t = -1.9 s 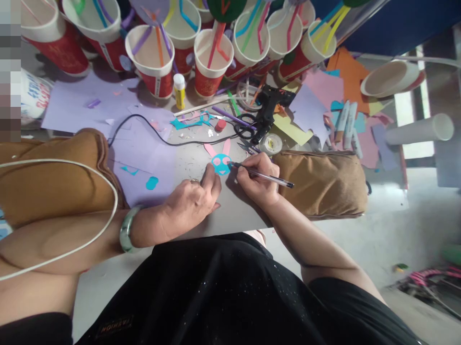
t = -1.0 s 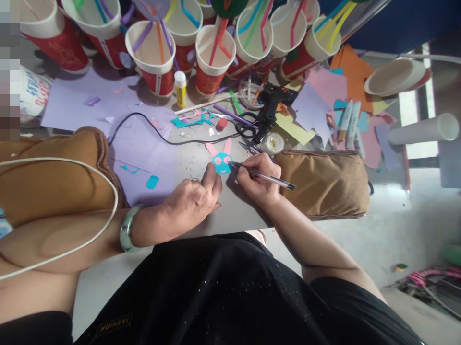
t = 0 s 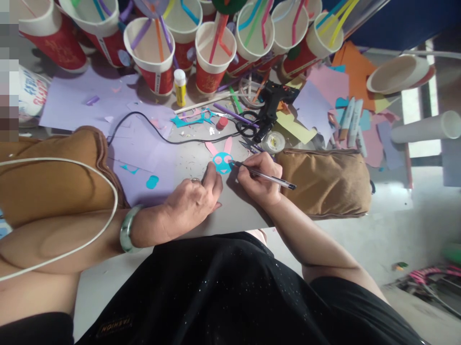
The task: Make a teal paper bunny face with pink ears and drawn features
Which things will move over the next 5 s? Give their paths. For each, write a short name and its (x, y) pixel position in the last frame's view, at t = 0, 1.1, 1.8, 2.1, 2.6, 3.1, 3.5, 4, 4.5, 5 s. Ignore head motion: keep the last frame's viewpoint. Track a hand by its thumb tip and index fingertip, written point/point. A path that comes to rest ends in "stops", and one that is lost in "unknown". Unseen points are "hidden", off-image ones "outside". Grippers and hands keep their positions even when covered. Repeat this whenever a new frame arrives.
clear ballpoint pen: (264, 175) (265, 175) (265, 174) (266, 174) (268, 173) (269, 173) (268, 173) (275, 173) (269, 172) (266, 174)
right hand: (240, 166)/(245, 170) (244, 165)/(248, 170) (246, 165)/(249, 168) (247, 164)/(249, 168) (249, 163)/(251, 168) (249, 163)/(252, 167) (249, 163)/(251, 167) (252, 161)/(256, 162) (247, 164)/(251, 166) (243, 165)/(247, 168)

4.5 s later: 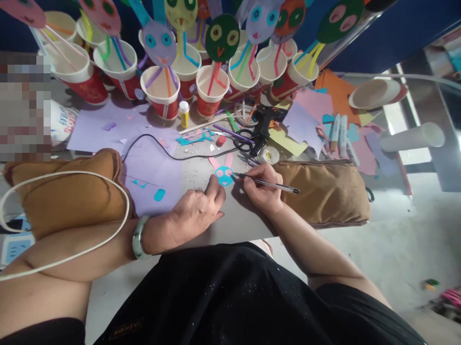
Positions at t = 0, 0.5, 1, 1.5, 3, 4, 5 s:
clear ballpoint pen: (266, 183) (263, 185) (263, 186) (262, 185) (257, 191) (251, 190) (251, 191)
right hand: (245, 176)/(249, 178) (242, 178)/(246, 180) (240, 178)/(245, 180) (240, 178)/(244, 180) (236, 183)/(241, 184) (231, 183)/(234, 184) (232, 184)/(236, 185)

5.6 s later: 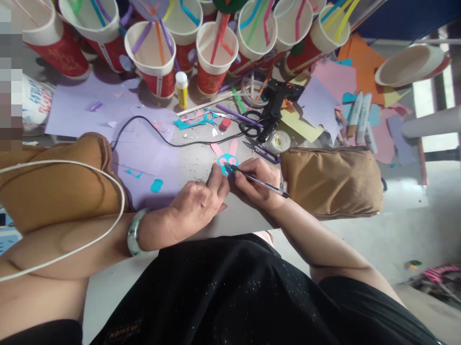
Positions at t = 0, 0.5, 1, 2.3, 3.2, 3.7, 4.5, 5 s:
clear ballpoint pen: (258, 181) (261, 183) (257, 182) (258, 182) (267, 181) (266, 181) (271, 181) (260, 184)
right hand: (236, 173)/(239, 174) (236, 175)/(241, 175) (234, 173)/(238, 174) (236, 173)/(240, 174) (244, 169)/(249, 173) (244, 170)/(249, 173) (247, 169)/(253, 173) (236, 174)/(241, 175)

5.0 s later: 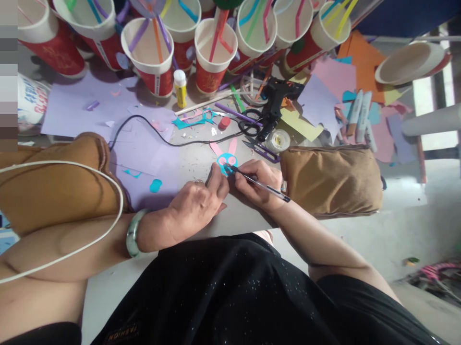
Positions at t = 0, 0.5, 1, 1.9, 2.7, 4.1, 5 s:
clear ballpoint pen: (259, 184) (256, 183) (261, 185) (278, 203) (274, 191) hidden hidden
brown fabric pencil case: (332, 180) (332, 180) (332, 180) (332, 180) (341, 183) (329, 188) (327, 184)
left hand: (220, 201)/(227, 176) (220, 202)/(228, 176) (220, 202)/(227, 177) (223, 202)/(218, 176) (223, 201)/(217, 178) (223, 201)/(219, 175) (222, 201)/(219, 174)
right hand: (235, 174)/(240, 175) (233, 173)/(236, 174) (238, 176)/(243, 175) (284, 189)/(268, 183) (290, 181)/(277, 174) (307, 155)/(301, 152) (279, 125)/(268, 128)

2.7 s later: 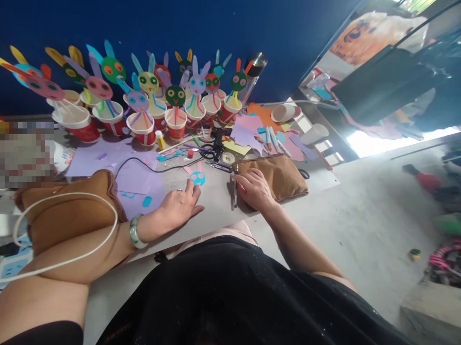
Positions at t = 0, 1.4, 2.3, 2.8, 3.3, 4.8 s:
thick black marker: hidden hidden hidden hidden (243, 145) (222, 179)
right hand: (241, 181)/(231, 178) (244, 164)/(243, 164) (225, 151)/(221, 154) (227, 151)/(221, 153) (239, 146)/(242, 145) (208, 180)/(210, 175)

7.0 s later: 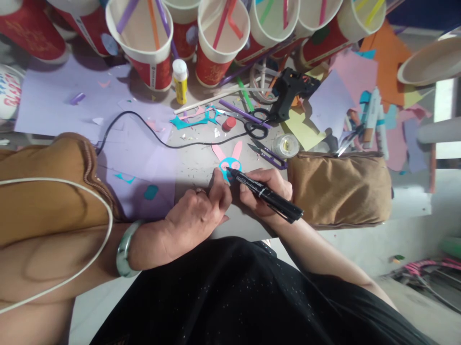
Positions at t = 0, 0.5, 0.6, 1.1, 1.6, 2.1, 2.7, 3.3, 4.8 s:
thick black marker: (265, 194) (277, 197) (277, 197) (275, 193) (275, 192) (275, 193) (282, 193) stops
right hand: (240, 184)/(246, 180) (248, 184)/(256, 180) (249, 183)/(257, 180) (248, 181)/(256, 179) (249, 181)/(256, 179) (249, 181)/(256, 179) (253, 180)/(261, 177) stops

